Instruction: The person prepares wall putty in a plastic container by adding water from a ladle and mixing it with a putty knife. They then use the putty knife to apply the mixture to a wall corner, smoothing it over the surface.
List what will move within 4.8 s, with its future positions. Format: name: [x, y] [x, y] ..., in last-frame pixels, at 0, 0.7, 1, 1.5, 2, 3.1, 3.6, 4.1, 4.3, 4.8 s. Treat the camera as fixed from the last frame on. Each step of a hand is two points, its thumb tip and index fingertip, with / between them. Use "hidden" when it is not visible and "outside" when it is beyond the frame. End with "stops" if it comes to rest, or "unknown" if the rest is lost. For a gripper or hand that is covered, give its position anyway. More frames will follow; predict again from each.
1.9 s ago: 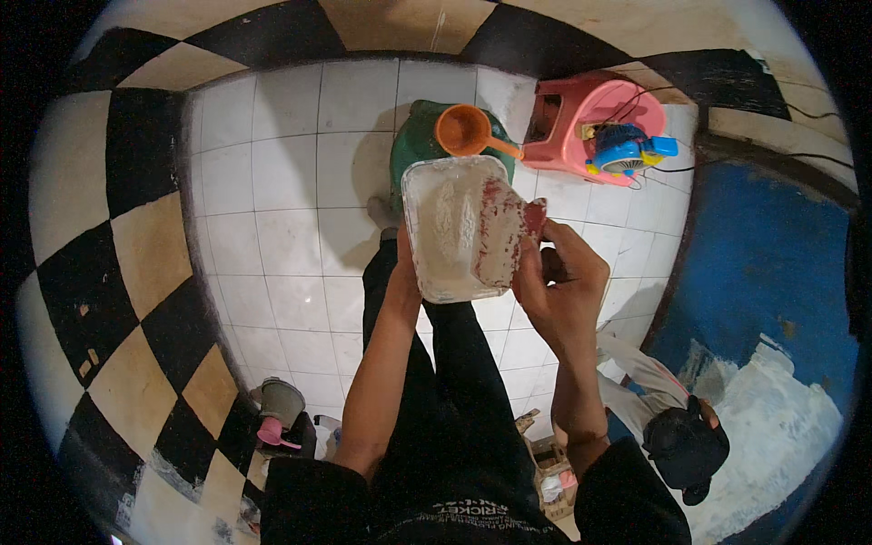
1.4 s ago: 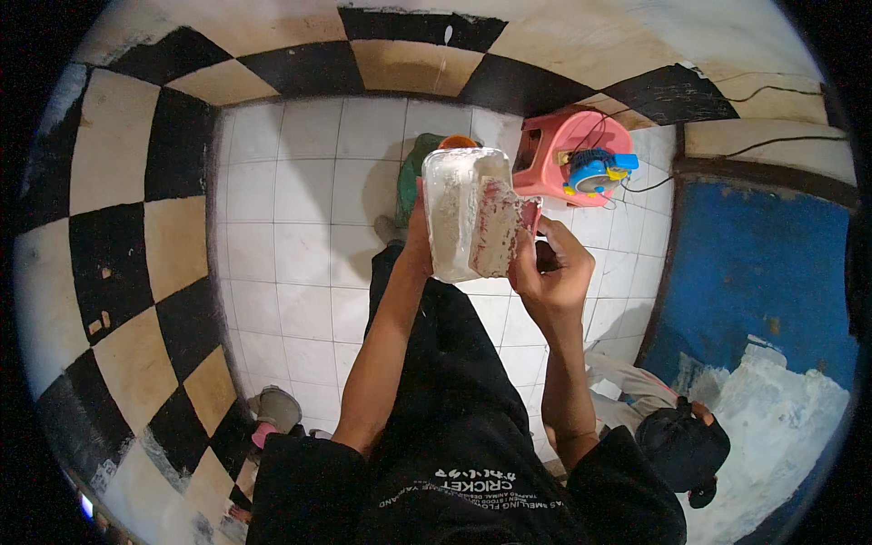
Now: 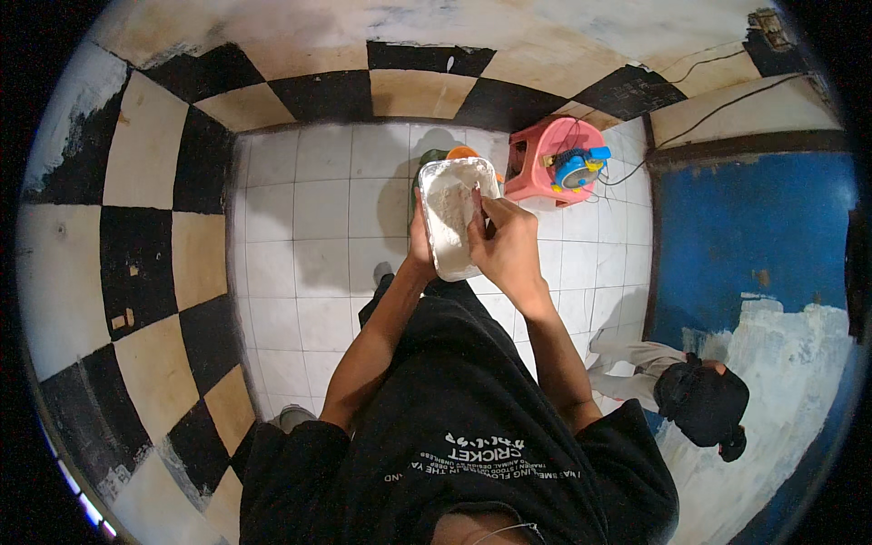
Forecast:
white rectangular plastic putty container: [458, 218] [452, 219] [452, 220] [457, 225] [483, 229] [420, 249] [414, 249] [412, 256] [413, 252] [417, 243]
red putty knife: [476, 215] [473, 200] [459, 206] [476, 218] [523, 226] [509, 220] [483, 220] [473, 218] [479, 217] [484, 224]
left hand: [417, 192]/[460, 181] [422, 190]/[459, 185] [413, 189]/[462, 188] [421, 190]/[468, 191] [450, 199]/[485, 200] [400, 236]/[418, 235] [392, 237]/[418, 233] [392, 244]/[418, 242] unknown
right hand: [477, 220]/[481, 208] [477, 203]/[482, 206] [463, 213]/[469, 214] [484, 225]/[491, 220] [541, 232]/[542, 226] [519, 223]/[516, 223] [492, 215]/[492, 223] [481, 212]/[482, 216] [482, 213]/[482, 214] [497, 218]/[496, 221]

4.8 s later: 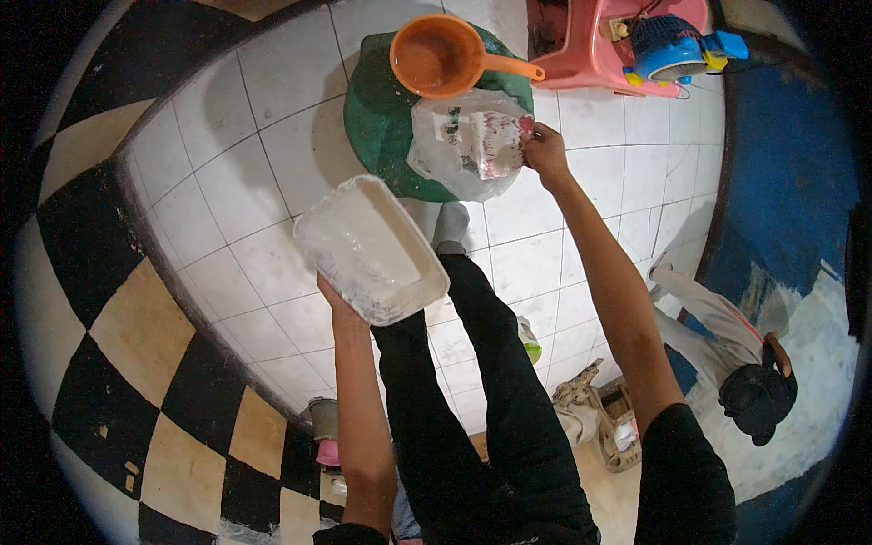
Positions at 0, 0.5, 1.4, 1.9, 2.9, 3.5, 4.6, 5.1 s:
white rectangular plastic putty container: [371, 251] [400, 191] [435, 199] [365, 246] [364, 268] [402, 208] [385, 227] [395, 245]
red putty knife: [496, 143] [550, 159] [494, 220] [503, 146] [474, 137] [550, 167] [526, 147] [479, 138]
left hand: [317, 252]/[353, 216] [343, 193]/[371, 168] [379, 190]/[416, 163] [311, 253]/[359, 197] [308, 277]/[365, 219] [346, 206]/[382, 173] [333, 229]/[361, 196] [341, 246]/[368, 215]
right hand: [519, 131]/[517, 135] [585, 155]/[573, 153] [531, 238]/[537, 204] [523, 133]/[520, 142] [492, 121]/[490, 125] [592, 162]/[578, 160] [551, 129]/[548, 148] [495, 128]/[502, 134]

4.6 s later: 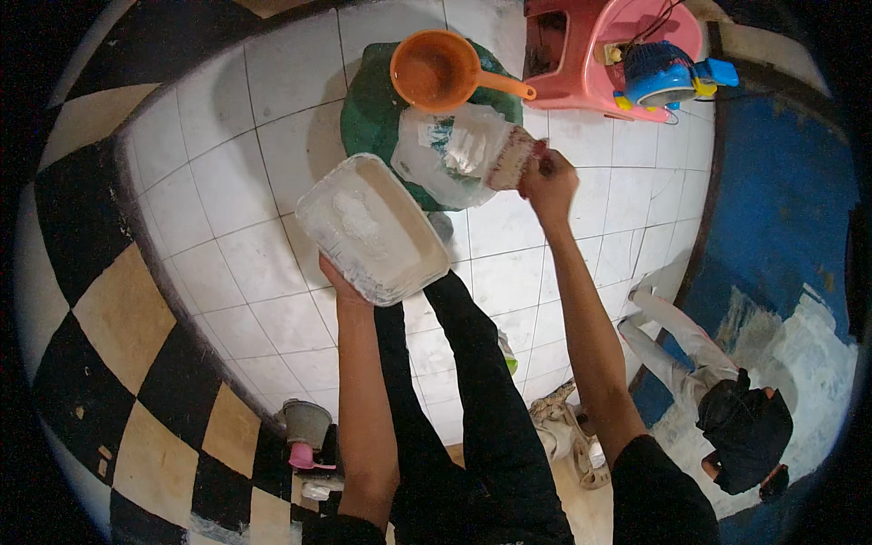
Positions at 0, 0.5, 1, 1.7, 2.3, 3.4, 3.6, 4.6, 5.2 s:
white rectangular plastic putty container: [372, 229] [380, 247] hidden hidden [372, 223] [447, 357] [446, 495] hidden hidden
red putty knife: [515, 161] [470, 149] [482, 149] [459, 132] [508, 144] outside hidden hidden hidden
left hand: [321, 227]/[351, 197] [327, 244]/[356, 216] unknown
right hand: [541, 145]/[536, 163] [487, 141]/[493, 148] [500, 132]/[498, 147] [473, 121]/[474, 122] [529, 138]/[525, 132] unknown

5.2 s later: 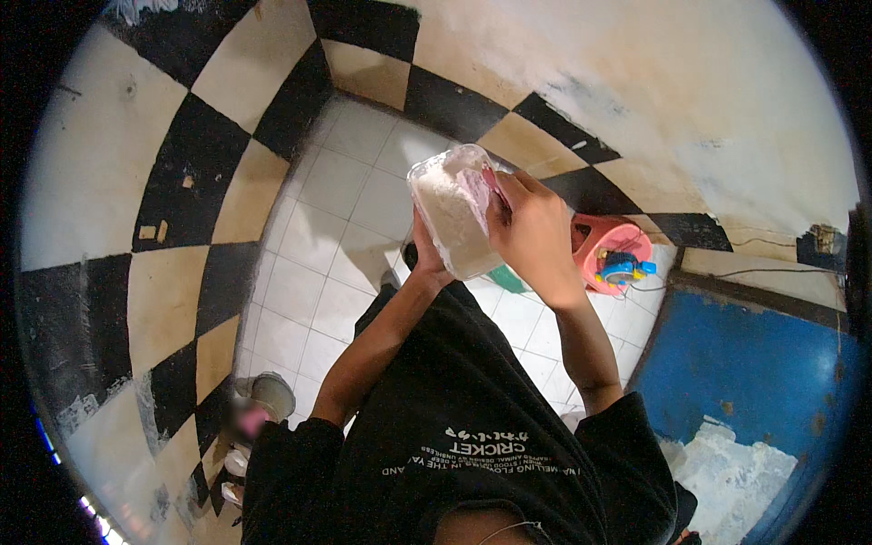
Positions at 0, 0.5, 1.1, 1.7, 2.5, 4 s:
white rectangular plastic putty container: [456, 211] [455, 133] [434, 84] [391, 76] [380, 63] [371, 66]
red putty knife: [481, 195] [473, 101] [461, 40] [418, 52] [405, 25] [406, 42]
left hand: [415, 194]/[466, 177] [419, 115]/[462, 104] [398, 64]/[447, 56] [365, 54]/[409, 49] [349, 41]/[396, 41] [342, 34]/[390, 42]
right hand: [500, 199]/[498, 178] [489, 110]/[484, 91] [469, 46]/[477, 39] [429, 52]/[438, 47] [418, 23]/[426, 22] [434, 38]/[435, 40]

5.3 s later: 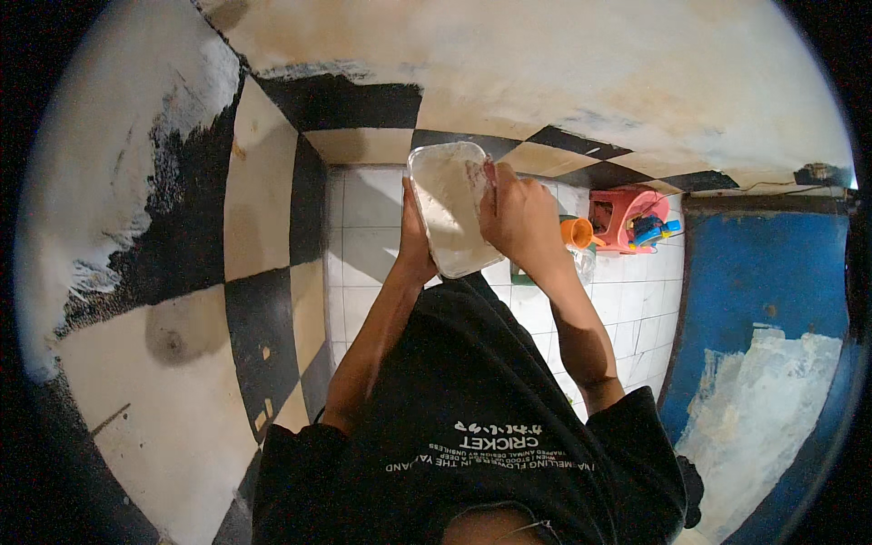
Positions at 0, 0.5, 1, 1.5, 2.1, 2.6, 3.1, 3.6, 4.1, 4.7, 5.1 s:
white rectangular plastic putty container: [455, 208] [460, 213] [463, 218] [471, 222] [470, 220] [465, 219] [458, 212] [443, 209] [435, 205] [446, 204] [449, 202]
red putty knife: [481, 185] [490, 199] [482, 194] [490, 198] [509, 203] [488, 209] [527, 198] [501, 219] [525, 221] [545, 225] [548, 227]
left hand: [404, 179]/[454, 168] [407, 184]/[459, 172] [414, 186]/[468, 177] [418, 189]/[474, 182] [416, 189]/[465, 180] [417, 191]/[466, 182] [404, 185]/[447, 170] [402, 177]/[443, 165] [383, 180]/[427, 167] [401, 174]/[438, 161] [408, 174]/[440, 160]
right hand: [493, 193]/[500, 181] [504, 195]/[511, 189] [495, 203]/[498, 195] [504, 194]/[508, 188] [523, 195]/[525, 190] [501, 206]/[504, 198] [561, 202]/[551, 185] [547, 248]/[529, 221] [563, 247]/[554, 227] [572, 251]/[568, 233] [571, 250]/[571, 236]

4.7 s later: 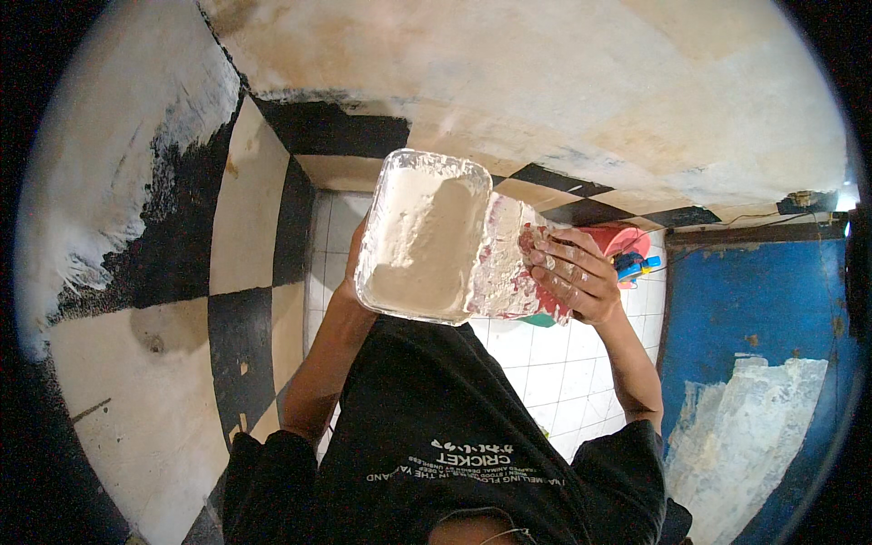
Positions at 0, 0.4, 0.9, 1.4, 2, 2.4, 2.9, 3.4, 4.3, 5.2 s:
white rectangular plastic putty container: [424, 237] [427, 235] [415, 232] [399, 216] hidden hidden hidden hidden hidden [428, 241]
red putty knife: [515, 262] [517, 263] [502, 228] [492, 245] [519, 175] [468, 212] [480, 233] [578, 180] [525, 237] [527, 168]
left hand: [383, 207]/[419, 196] [390, 207]/[422, 196] [378, 210]/[415, 198] [350, 208]/[383, 190] unknown
right hand: [540, 286]/[536, 269] [540, 285]/[539, 272] [534, 263]/[533, 240] [511, 274]/[511, 256] [567, 178]/[548, 170] [499, 189]/[476, 189] [501, 214]/[484, 219] [576, 221]/[578, 198] [522, 245]/[533, 228] [560, 186]/[559, 188]

